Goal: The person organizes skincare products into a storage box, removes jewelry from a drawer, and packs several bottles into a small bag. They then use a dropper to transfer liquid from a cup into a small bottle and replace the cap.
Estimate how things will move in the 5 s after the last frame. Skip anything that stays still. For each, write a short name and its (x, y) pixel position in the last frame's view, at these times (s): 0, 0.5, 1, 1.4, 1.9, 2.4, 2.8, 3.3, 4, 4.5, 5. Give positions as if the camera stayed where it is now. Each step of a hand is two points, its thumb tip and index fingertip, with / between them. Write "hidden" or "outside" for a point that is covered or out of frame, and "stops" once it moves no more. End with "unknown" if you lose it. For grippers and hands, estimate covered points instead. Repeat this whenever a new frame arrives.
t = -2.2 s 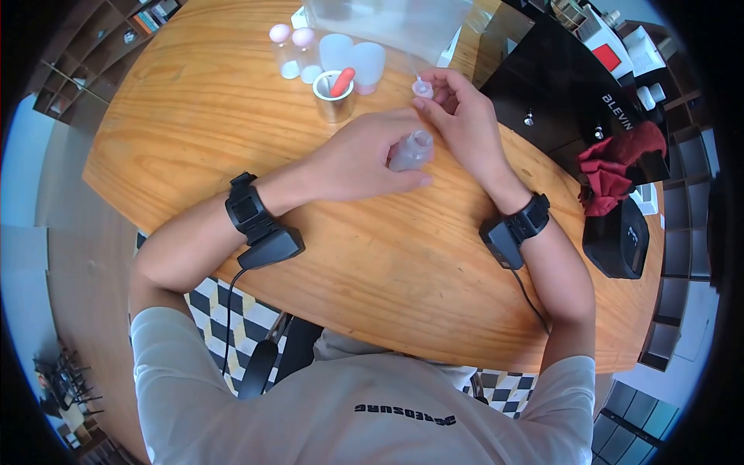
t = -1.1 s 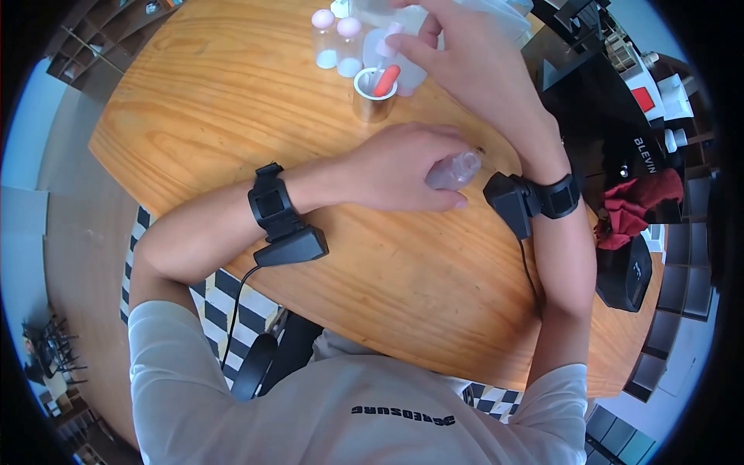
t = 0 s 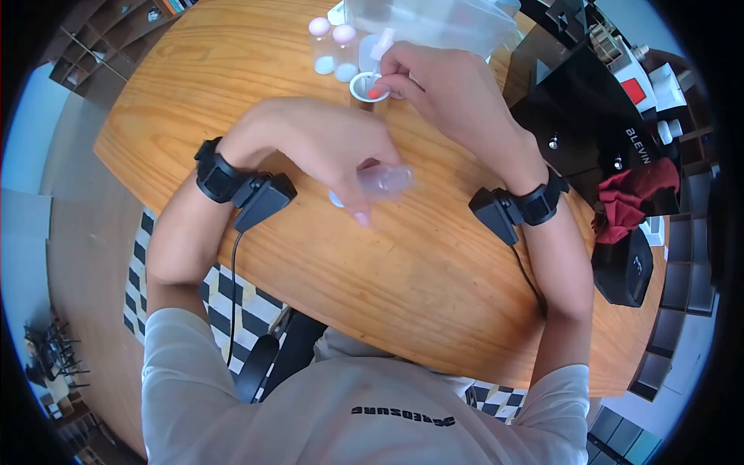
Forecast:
small clear spray bottle: (374, 184) (331, 138) (321, 116) (323, 107) (323, 99) (325, 100) (324, 104) (325, 105) (328, 116) (328, 134) (321, 123)
pink spray pump top: (382, 43) (382, 43) (382, 43) (382, 43) (382, 43) (382, 43) (382, 43) (382, 43) (382, 43) (382, 50) (447, 9)
red-handled dropper: (375, 92) (379, 89) (389, 81) (399, 83) (410, 78) (414, 72) (395, 80) (416, 68) (374, 90) stops
left hand: (354, 222)/(375, 191) (319, 185)/(344, 158) (319, 150)/(324, 130) (326, 139)/(327, 122) (323, 129)/(318, 111) (324, 127)/(316, 108) (326, 134)/(318, 113) (320, 136)/(316, 114) (318, 158)/(330, 132) (316, 179)/(336, 154) (303, 170)/(336, 140)
right hand: (388, 81)/(392, 72) (396, 74)/(394, 71) (404, 75)/(403, 65) (420, 74)/(412, 70) (435, 71)/(427, 68) (441, 66)/(433, 65) (423, 74)/(415, 67) (441, 64)/(433, 55) (432, 5)/(441, 6) (387, 36)/(393, 28) outside

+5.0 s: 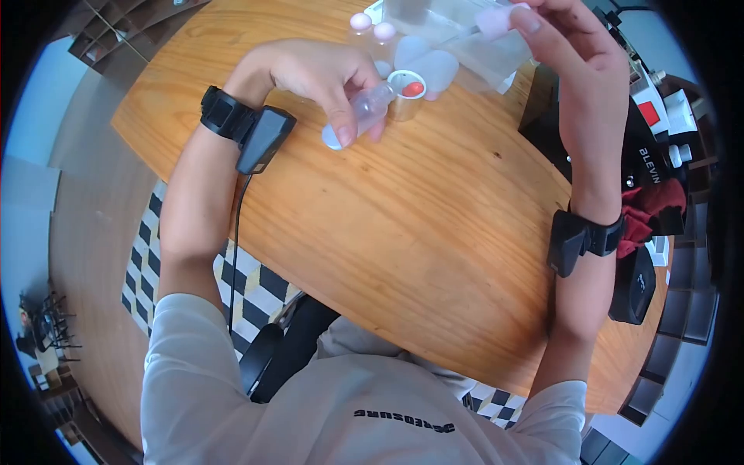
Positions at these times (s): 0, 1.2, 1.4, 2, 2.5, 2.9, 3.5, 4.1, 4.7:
small clear spray bottle: (360, 114) (370, 145) (369, 145) (369, 154) (386, 140) (458, 61) (491, 92) stops
pink spray pump top: (495, 22) (414, 122) (416, 122) (418, 131) (436, 106) (542, 64) (517, 69) stops
left hand: (339, 157)/(371, 132) (351, 189)/(385, 171) (363, 189)/(382, 172) (377, 191)/(389, 176) (410, 177)/(398, 158) (397, 57)/(399, 73) (403, 30)/(409, 35) (400, 105)/(412, 88) (407, 101)/(409, 91)
right hand: (520, 4)/outside (445, 129)/(443, 99) (417, 141)/(404, 98) (420, 147)/(411, 121) (433, 123)/(437, 101) (537, 75)/(540, 72) (523, 78)/(530, 74) (498, 59)/(513, 56) (431, 80)/(438, 93)

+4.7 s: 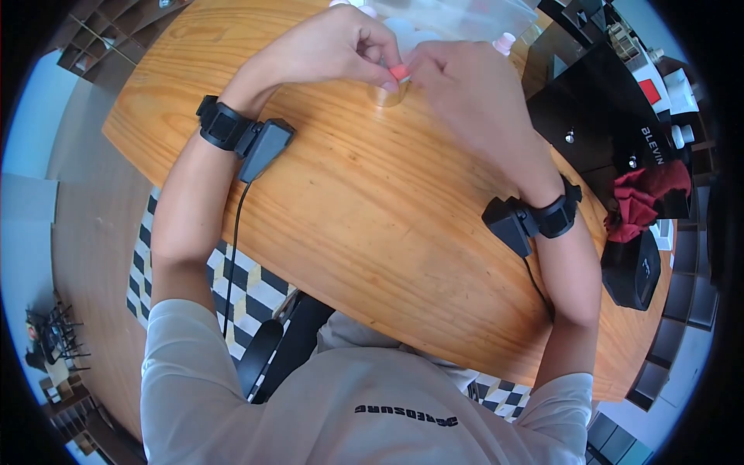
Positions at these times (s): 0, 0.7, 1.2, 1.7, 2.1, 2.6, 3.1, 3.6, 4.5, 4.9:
frosted squeeze bottle: (425, 38) (428, 53) (503, 126) (498, 159) (454, 157) (454, 148) (460, 171) (460, 186) (458, 156) (457, 154)
pink flip cap: (423, 77) (422, 77) (484, 162) (496, 137) (479, 147) (479, 153) (488, 154) (490, 176) (490, 152) (490, 153)
left hand: (391, 83)/(392, 73) (384, 51)/(385, 42) (431, 69)/(427, 70) (481, 194)/(508, 134) (477, 199)/(485, 152) (467, 180)/(457, 143) (479, 219)/(467, 184) (466, 236)/(456, 212) (487, 193)/(471, 185) (483, 190)/(462, 185)
right hand: (414, 60)/(424, 74) (424, 52)/(428, 29) (511, 110)/(502, 89) (509, 127)/(488, 113) (496, 142)/(478, 133) (478, 134)/(481, 156) (466, 145)/(482, 170) (467, 173)/(490, 180) (481, 171)/(496, 112) (477, 179)/(491, 117)

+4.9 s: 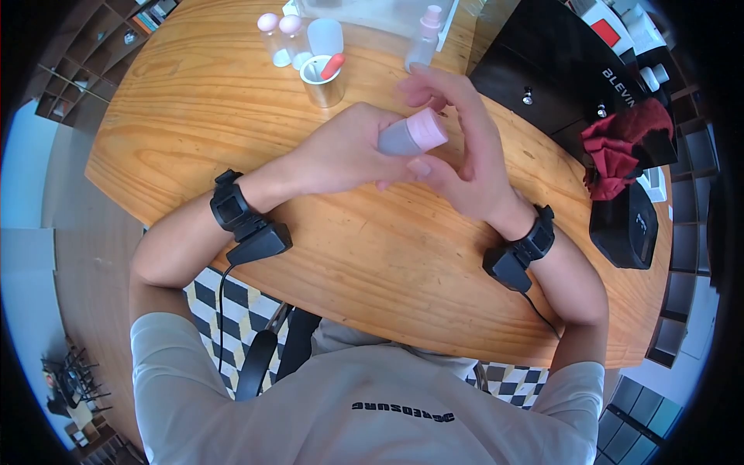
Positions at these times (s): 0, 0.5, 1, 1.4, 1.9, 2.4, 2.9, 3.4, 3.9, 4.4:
frosted squeeze bottle: (396, 138) (395, 137) (396, 139) (396, 139) (397, 138) (398, 141) (383, 148) (334, 89) (385, 123) (381, 102)
pink flip cap: (427, 129) (426, 126) (427, 129) (428, 129) (430, 127) (443, 92) (415, 123) (390, 152) (388, 170) (394, 145)
left hand: (428, 169)/(409, 169) (430, 170)/(409, 168) (432, 175)/(402, 171) (431, 176)/(403, 171) (432, 171)/(415, 167) (424, 183)/(412, 167) (399, 201)/(393, 177) (371, 128)/(355, 112) (408, 168)/(409, 137) (409, 143)/(403, 108)
right hand: (411, 158)/(410, 91) (423, 140)/(418, 88) (450, 87)/(448, 66) (450, 91)/(440, 67) (419, 149)/(409, 103) (435, 104)/(446, 83) (403, 156)/(404, 125) (393, 173)/(380, 125) (395, 172)/(394, 129) (412, 142)/(411, 101)

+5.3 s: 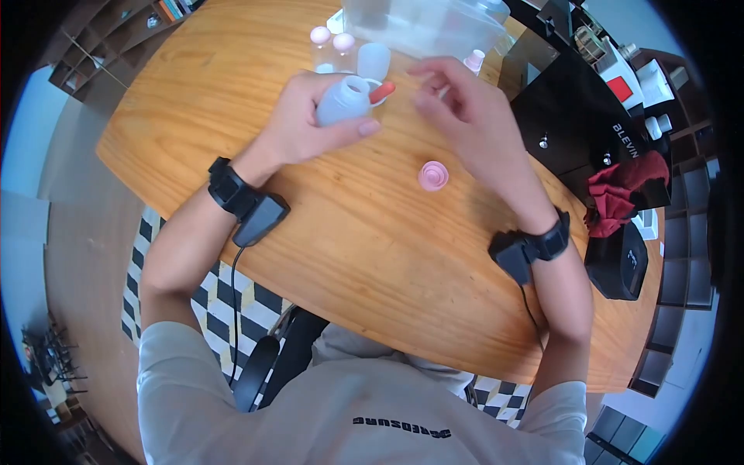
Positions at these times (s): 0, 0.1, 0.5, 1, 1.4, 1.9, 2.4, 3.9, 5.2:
red-handled dropper: (380, 92) (384, 89) (377, 95) (399, 91) (408, 83) (388, 89) stops
frosted squeeze bottle: (343, 102) (333, 94) (320, 80) (323, 85) (327, 91) (333, 101) (336, 105) (354, 141) (356, 165)
pink flip cap: (434, 176) (434, 176) (434, 176) (434, 176) (434, 176) (434, 176) (434, 176) hidden (387, 161)
left hand: (377, 130)/(362, 114) (360, 118)/(334, 110) (347, 101)/(338, 87) (349, 107)/(320, 99) (349, 116)/(325, 105) (351, 128)/(333, 113) (353, 133)/(329, 117) (368, 173)/(348, 150) (363, 203)/(363, 183)
right hand: (417, 101)/(418, 84) (388, 92)/(397, 74) (382, 88)/(392, 83) (424, 83)/(422, 85) (433, 78)/(432, 77) (408, 84)/(406, 77) (406, 84)/(406, 77) (442, 140)/(436, 118) (388, 190)/(390, 131)

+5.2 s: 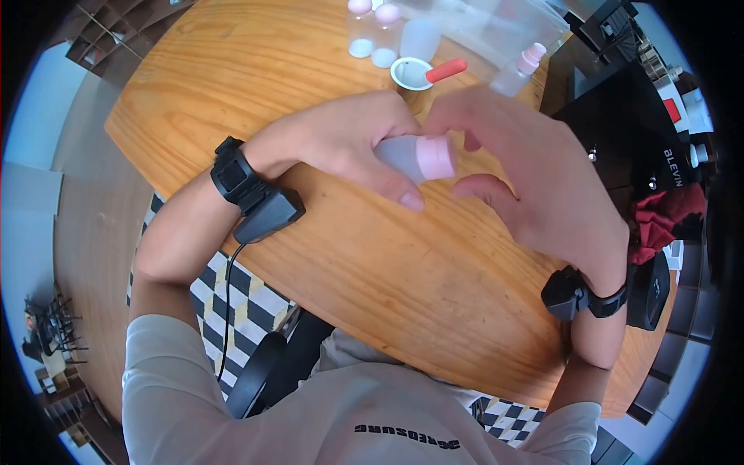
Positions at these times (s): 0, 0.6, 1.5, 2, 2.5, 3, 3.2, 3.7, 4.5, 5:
small clear spray bottle: (509, 81) (509, 81) (509, 81) (509, 81) (509, 81) (509, 81) (513, 87) (507, 95) (498, 102) (498, 102)
frosted squeeze bottle: (398, 157) (399, 158) (462, 166) (543, 64) (477, 50) (483, 63) stops
pink flip cap: (436, 157) (436, 161) (480, 210) (499, 71) (470, 76) (472, 86) stops
left hand: (403, 204)/(403, 179) (404, 208)/(403, 186) (441, 184)/(441, 171) (438, 180)/(424, 176) (427, 175)/(411, 170) (423, 169)/(409, 167) (423, 170)/(410, 167) (421, 173)/(406, 168) (418, 181)/(403, 173) (421, 181)/(407, 173)
right hand: (439, 193)/(447, 121) (429, 196)/(473, 153) (484, 204)/(504, 188) (546, 85)/(534, 51) (490, 56)/(485, 30) (531, 46)/(525, 26) (543, 61)/(534, 45) (533, 69)/(524, 49) (483, 59)/(479, 42) (474, 59)/(440, 39)

